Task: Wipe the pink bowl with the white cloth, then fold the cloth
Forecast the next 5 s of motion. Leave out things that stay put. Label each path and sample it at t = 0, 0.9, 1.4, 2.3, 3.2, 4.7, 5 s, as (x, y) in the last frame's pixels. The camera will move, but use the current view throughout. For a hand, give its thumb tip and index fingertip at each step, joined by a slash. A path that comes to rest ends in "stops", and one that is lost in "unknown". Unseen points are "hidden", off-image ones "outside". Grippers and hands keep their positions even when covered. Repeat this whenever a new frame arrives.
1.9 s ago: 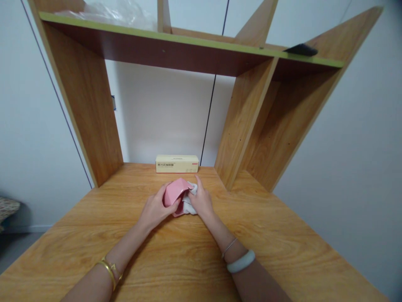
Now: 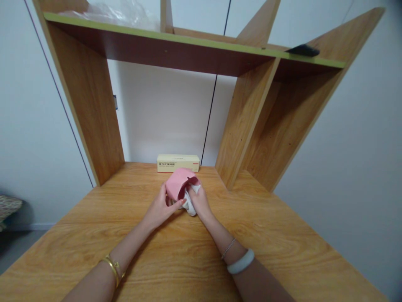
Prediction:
pink bowl: (181, 185) (175, 188) (180, 184) (178, 185) (175, 187) (176, 185) (177, 192)
left hand: (182, 199)/(173, 183) (176, 194)/(170, 181) (181, 197)/(170, 177) (180, 196)/(171, 181) (177, 197)/(170, 184) (176, 196)/(168, 177) (176, 199)/(172, 181)

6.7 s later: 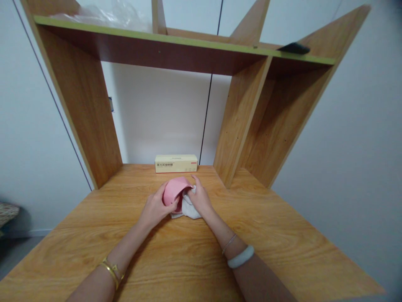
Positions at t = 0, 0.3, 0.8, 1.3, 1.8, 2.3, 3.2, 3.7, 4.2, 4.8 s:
pink bowl: (177, 192) (178, 183) (177, 191) (173, 187) (155, 176) (205, 177) (211, 190) stops
white cloth: (189, 206) (188, 206) (189, 207) (186, 205) (181, 211) (181, 211) (180, 215) (197, 223) (211, 227) (212, 224)
left hand: (176, 199)/(170, 181) (177, 196)/(165, 176) (179, 200)/(171, 182) (174, 194)/(166, 182) (152, 181)/(150, 188) (174, 196)/(177, 190) (172, 205)/(174, 209) (171, 206)/(176, 205) (175, 206)/(178, 208) (184, 204)/(179, 204)
right hand: (187, 190)/(191, 176) (187, 184)/(189, 175) (187, 189)/(191, 176) (186, 185)/(192, 173) (174, 188)/(179, 176) (217, 179)/(212, 175) (178, 227)/(182, 206) (216, 201)/(215, 191) (256, 218)/(263, 227) (248, 218)/(252, 217)

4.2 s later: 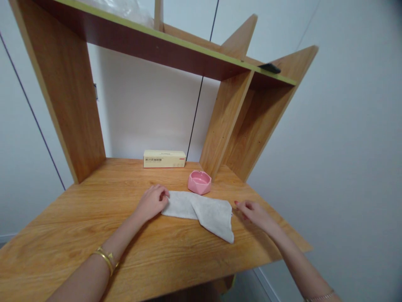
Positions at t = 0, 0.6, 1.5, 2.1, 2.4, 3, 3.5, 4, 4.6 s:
white cloth: (201, 211) (202, 208) (200, 204) (199, 208) (202, 209) (209, 208) (200, 212) (202, 224) (191, 219)
left hand: (165, 198)/(168, 200) (174, 195)/(169, 196) (173, 193)/(167, 195) (170, 220)/(172, 209) (170, 202)/(168, 201) (161, 171)/(159, 168) (168, 187)/(166, 187) (179, 228)/(185, 223) (167, 194)/(170, 187)
right hand: (234, 205)/(240, 212) (229, 204)/(232, 204) (226, 192)/(229, 196) (228, 217)/(233, 223) (234, 199)/(235, 201) (253, 182)/(250, 182) (231, 190)/(230, 188) unknown

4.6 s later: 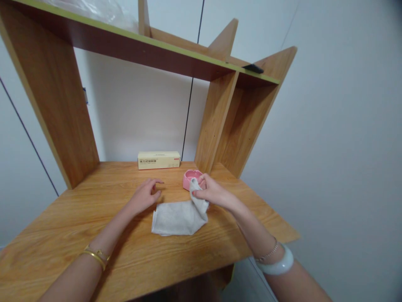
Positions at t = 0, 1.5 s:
white cloth: (183, 215) (204, 200)
left hand: (162, 194)/(165, 187) (143, 184)/(143, 180)
right hand: (193, 196)/(196, 185) (151, 193)/(149, 194)

